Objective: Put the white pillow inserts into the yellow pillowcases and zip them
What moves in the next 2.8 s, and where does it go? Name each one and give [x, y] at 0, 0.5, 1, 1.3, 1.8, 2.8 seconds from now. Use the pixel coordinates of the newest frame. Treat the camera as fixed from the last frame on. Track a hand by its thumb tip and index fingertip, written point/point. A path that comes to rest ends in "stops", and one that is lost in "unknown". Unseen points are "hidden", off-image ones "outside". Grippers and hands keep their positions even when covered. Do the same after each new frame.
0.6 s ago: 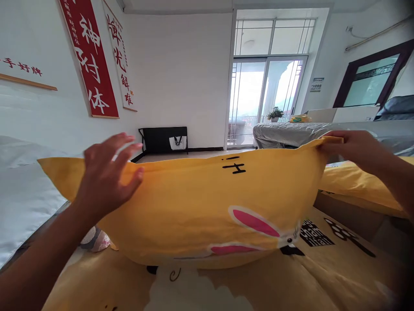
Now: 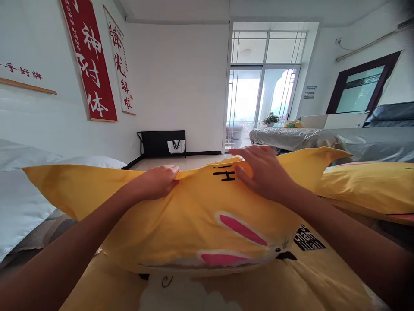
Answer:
left hand: [177, 180]/[172, 184] [176, 174]/[177, 177] [182, 172]/[173, 173] [178, 169]/[174, 175] [197, 167]/[198, 169] [219, 167]/[219, 168]
right hand: [237, 163]/[229, 151] [207, 172]/[209, 172] [204, 166]/[206, 171] [202, 178]/[202, 177] [203, 163]/[205, 167] [227, 164]/[227, 170]

